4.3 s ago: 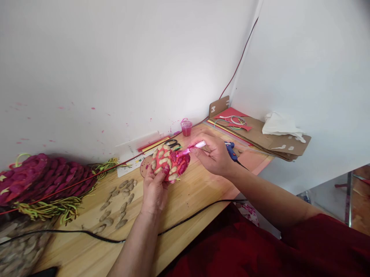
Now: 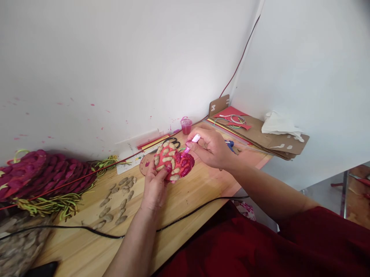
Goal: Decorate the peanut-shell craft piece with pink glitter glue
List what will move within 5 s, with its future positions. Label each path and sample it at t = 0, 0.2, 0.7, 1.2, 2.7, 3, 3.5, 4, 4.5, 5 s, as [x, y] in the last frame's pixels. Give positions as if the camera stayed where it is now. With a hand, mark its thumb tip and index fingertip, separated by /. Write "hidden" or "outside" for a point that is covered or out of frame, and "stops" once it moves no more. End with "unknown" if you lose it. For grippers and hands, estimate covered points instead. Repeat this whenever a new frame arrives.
red peanut-shell craft piece: [173, 162] [174, 162] [174, 162] [171, 162] hidden [170, 159] [169, 161] [167, 162] [163, 161] [161, 161]
pink and white glue applicator: [191, 144] [192, 142] [192, 142] [190, 146] [184, 152] [187, 146] [183, 150] [180, 152] [195, 109] [187, 118]
right hand: [188, 143]/[190, 145] [188, 141]/[190, 144] [188, 139]/[190, 142] [187, 146]/[188, 149] [182, 152]/[182, 154] [184, 145]/[184, 147] [182, 150]/[182, 151] [179, 153]/[178, 153] [193, 108]/[193, 109] [183, 118]/[186, 120]

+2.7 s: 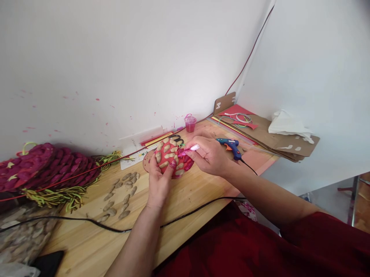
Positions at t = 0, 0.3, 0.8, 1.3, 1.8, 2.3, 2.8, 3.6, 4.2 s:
red peanut-shell craft piece: hidden [174, 156] [173, 159] [171, 160] [167, 158] [165, 158] [167, 157] stops
pink and white glue applicator: [189, 150] [192, 143] [187, 147] [185, 149] [200, 106] [191, 115] [192, 113] [193, 113] [186, 141]
right hand: [187, 150]/[187, 152] [189, 143]/[189, 145] [187, 148]/[186, 148] [183, 151]/[182, 151] [199, 105]/[198, 107] [187, 116]/[190, 117] [189, 113]/[192, 115] [190, 114]/[192, 116] [185, 141]/[183, 141]

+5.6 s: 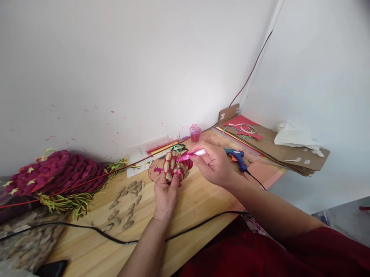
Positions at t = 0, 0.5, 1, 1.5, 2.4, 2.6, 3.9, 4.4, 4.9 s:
pink and white glue applicator: [193, 155] [193, 155] [194, 154] [196, 152] [196, 155] [198, 153] stops
right hand: [192, 153]/[190, 155] [193, 155]/[191, 156] [193, 155]/[191, 156] [196, 152]/[193, 153] [196, 155]/[193, 157] [198, 152]/[196, 155] [200, 150]/[197, 150] [201, 148]/[199, 147] [200, 151]/[197, 152]

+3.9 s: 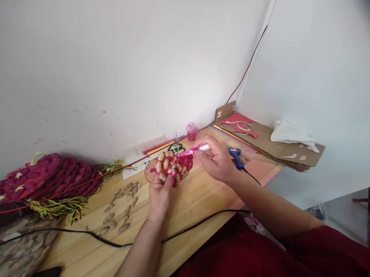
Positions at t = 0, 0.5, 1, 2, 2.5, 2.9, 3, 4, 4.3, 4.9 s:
pink and white glue applicator: [194, 150] [193, 149] [193, 151] [193, 155] [191, 157] [193, 155] [194, 154] [192, 154] stops
right hand: [195, 150]/[192, 150] [196, 147]/[193, 147] [194, 151]/[191, 152] [194, 155]/[190, 156] [191, 160]/[187, 160] [194, 156]/[190, 157] [194, 155]/[190, 157] [193, 155]/[189, 155] stops

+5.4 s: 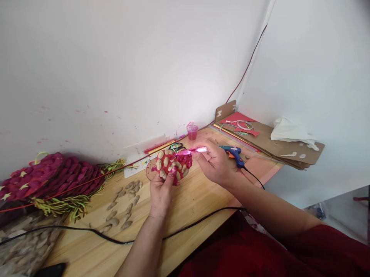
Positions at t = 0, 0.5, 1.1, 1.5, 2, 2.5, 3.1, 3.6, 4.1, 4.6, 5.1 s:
pink and white glue applicator: [193, 151] [190, 152] [189, 155] [188, 155] [189, 153] [187, 156] stops
right hand: [193, 151]/[190, 152] [192, 151]/[190, 151] [191, 154]/[188, 155] [190, 154]/[187, 154] [190, 154]/[187, 154] [189, 155]/[187, 155] [188, 156]/[184, 157] stops

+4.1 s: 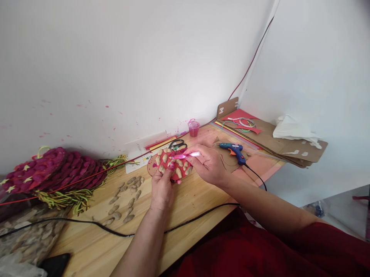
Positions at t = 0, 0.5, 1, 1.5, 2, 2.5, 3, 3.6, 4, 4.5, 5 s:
right hand: [188, 155]/[185, 154] [189, 154]/[185, 153] [189, 153]/[186, 153] [188, 154]/[184, 154] [188, 154]/[185, 155] [189, 153]/[186, 154] [187, 162]/[182, 165] [189, 157]/[185, 158] [187, 159]/[184, 160] stops

